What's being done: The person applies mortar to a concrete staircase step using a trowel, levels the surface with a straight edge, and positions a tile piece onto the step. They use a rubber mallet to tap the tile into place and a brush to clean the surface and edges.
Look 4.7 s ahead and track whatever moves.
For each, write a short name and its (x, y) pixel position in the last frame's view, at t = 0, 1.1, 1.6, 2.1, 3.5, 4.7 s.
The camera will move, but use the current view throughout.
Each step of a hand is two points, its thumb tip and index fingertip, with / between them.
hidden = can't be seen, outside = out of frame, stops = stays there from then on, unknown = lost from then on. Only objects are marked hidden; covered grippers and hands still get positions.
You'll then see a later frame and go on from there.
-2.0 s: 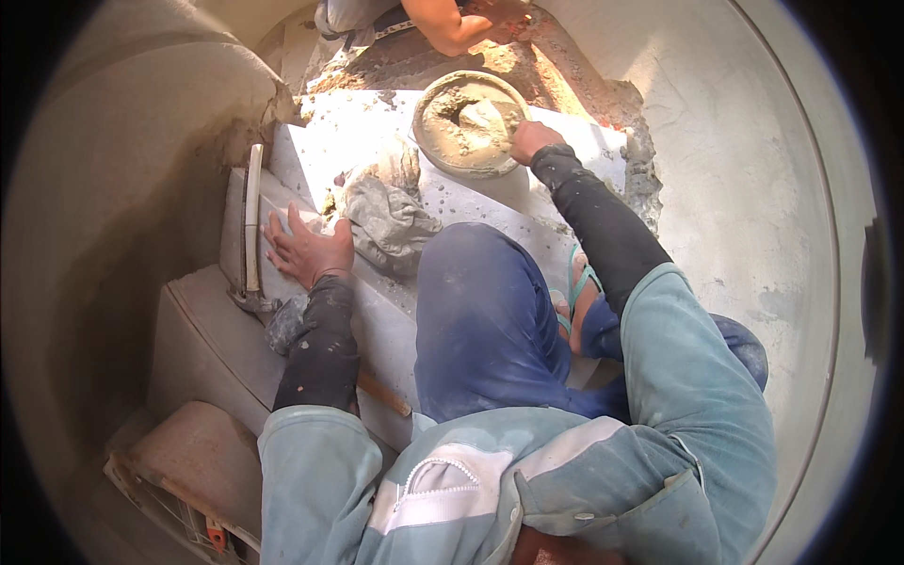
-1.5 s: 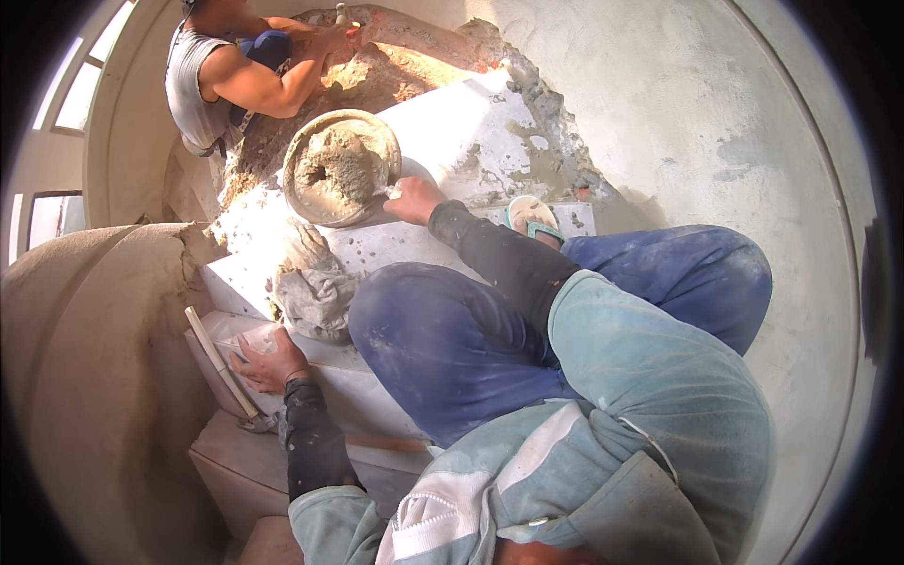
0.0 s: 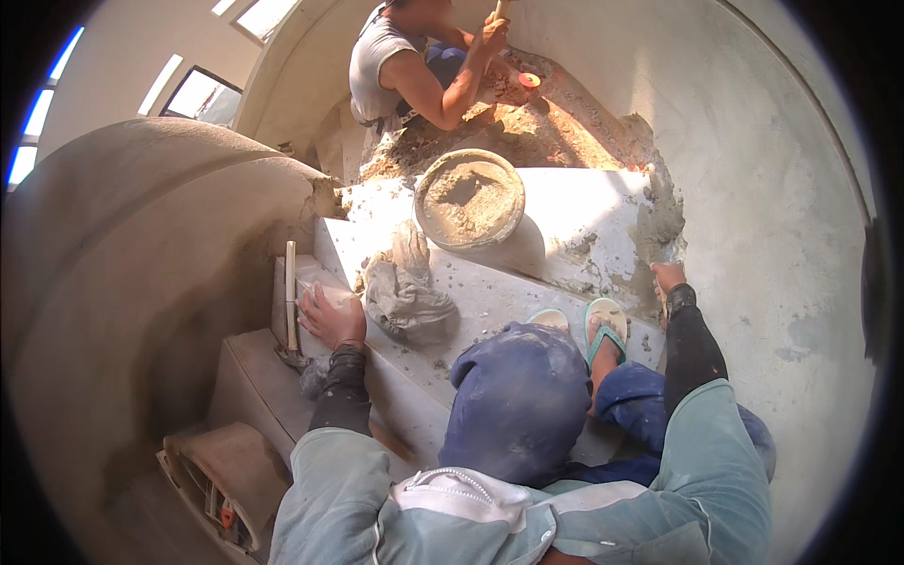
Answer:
metal trowel with wooden handle: (660, 249) (674, 256) (606, 223) (633, 195) (495, 221) (677, 211)
left hand: (358, 299)/(323, 281) (450, 281)/(432, 264) (453, 281)/(434, 266) (463, 281)/(443, 265) (471, 281)/(449, 267) (458, 285)/(438, 268)
right hand: (654, 267)/(657, 271) (668, 261)/(679, 270) (624, 233)/(624, 243) (644, 208)/(653, 208) (498, 241)/(508, 245) (680, 204)/(682, 217)

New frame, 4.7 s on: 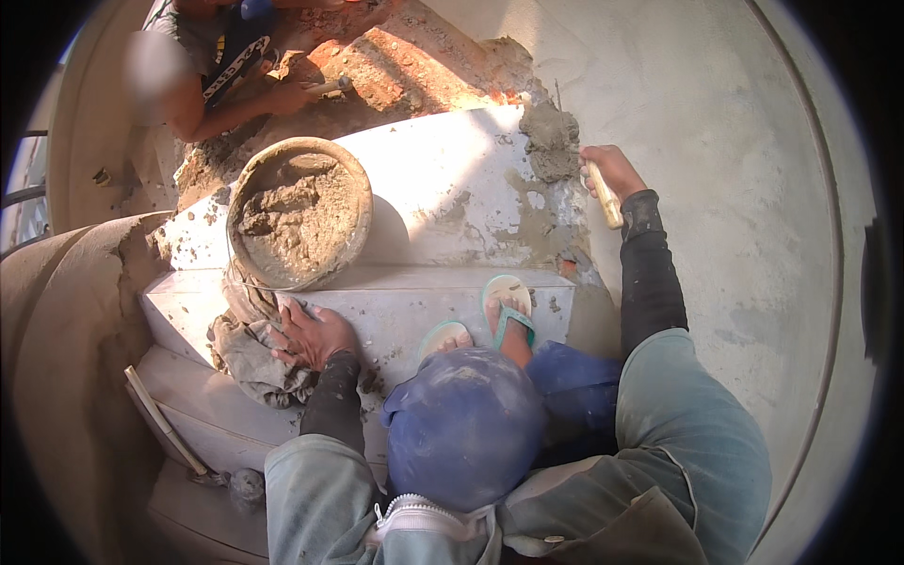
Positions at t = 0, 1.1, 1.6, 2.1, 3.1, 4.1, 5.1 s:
metal trowel with wooden handle: (572, 160) (505, 174) (528, 142) (533, 140) (560, 193) (322, 220) (452, 281)
right hand: (575, 151)/(579, 165) (524, 196)/(526, 204) (539, 149)/(543, 163) (532, 150)/(540, 160) (559, 207)/(566, 209) (344, 248)/(351, 244) (482, 296)/(487, 303)

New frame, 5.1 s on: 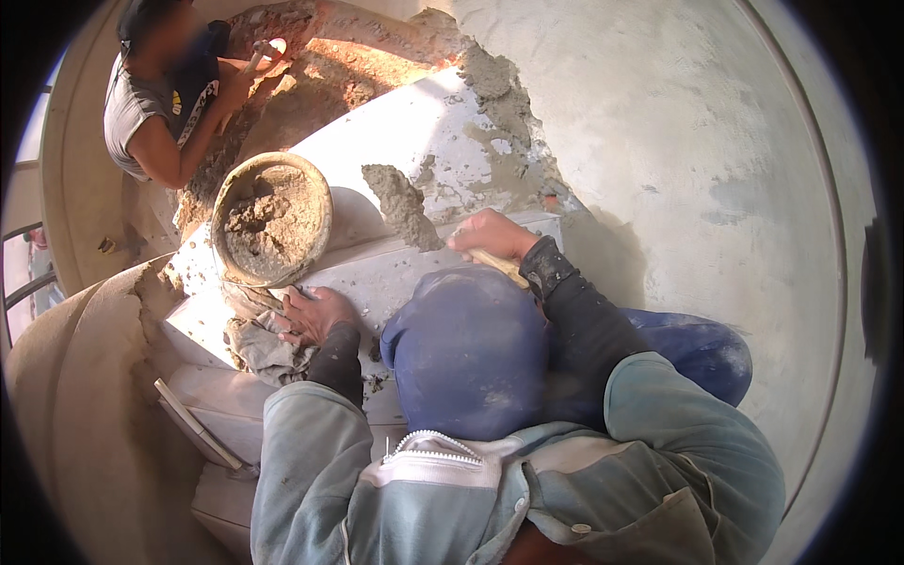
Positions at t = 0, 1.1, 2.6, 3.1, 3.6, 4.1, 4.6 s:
metal trowel with wooden handle: (424, 233) (543, 174) (299, 193) (299, 215) (333, 233) (581, 205) (557, 208)
left hand: (317, 291)/(288, 288) (312, 293)/(284, 292) (328, 287)/(306, 281) stops
right hand: (454, 239)/(464, 247) (540, 184)/(553, 186) (322, 206)/(323, 202) (316, 238)/(323, 232) (358, 248)/(373, 240) (594, 202)/(595, 221) (552, 221)/(557, 226)

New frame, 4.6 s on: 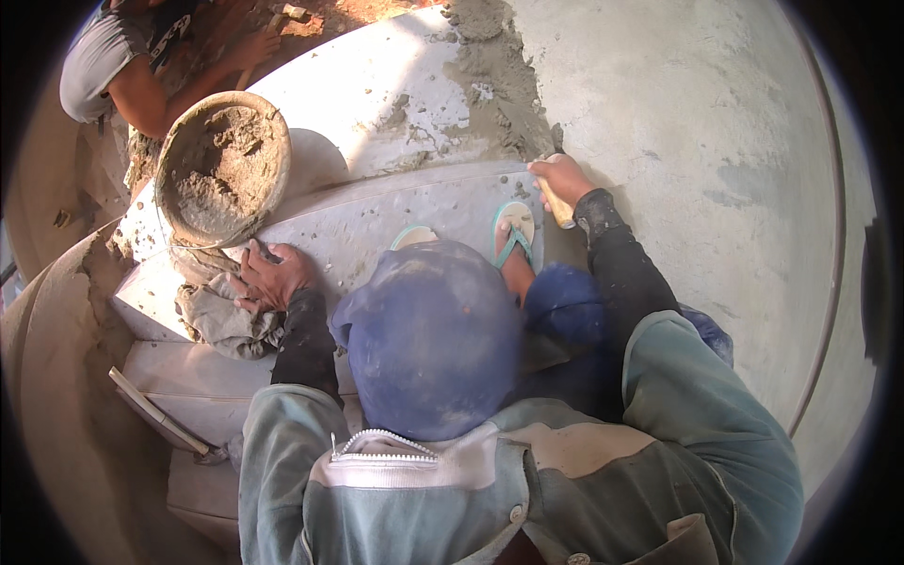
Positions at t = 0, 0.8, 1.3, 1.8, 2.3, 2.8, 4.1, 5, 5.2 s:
metal trowel with wooden handle: (540, 158) (579, 199) (565, 209) (548, 199) (554, 194) (551, 177) (552, 157) (240, 139) (250, 160)
right hand: (534, 172)/(538, 177) (540, 220)/(557, 218) (552, 212)/(550, 220) (525, 209)/(528, 211) (524, 195)/(526, 198) (532, 187)/(537, 187) (539, 163)/(544, 168) (259, 146)/(263, 145) (269, 160)/(275, 161)

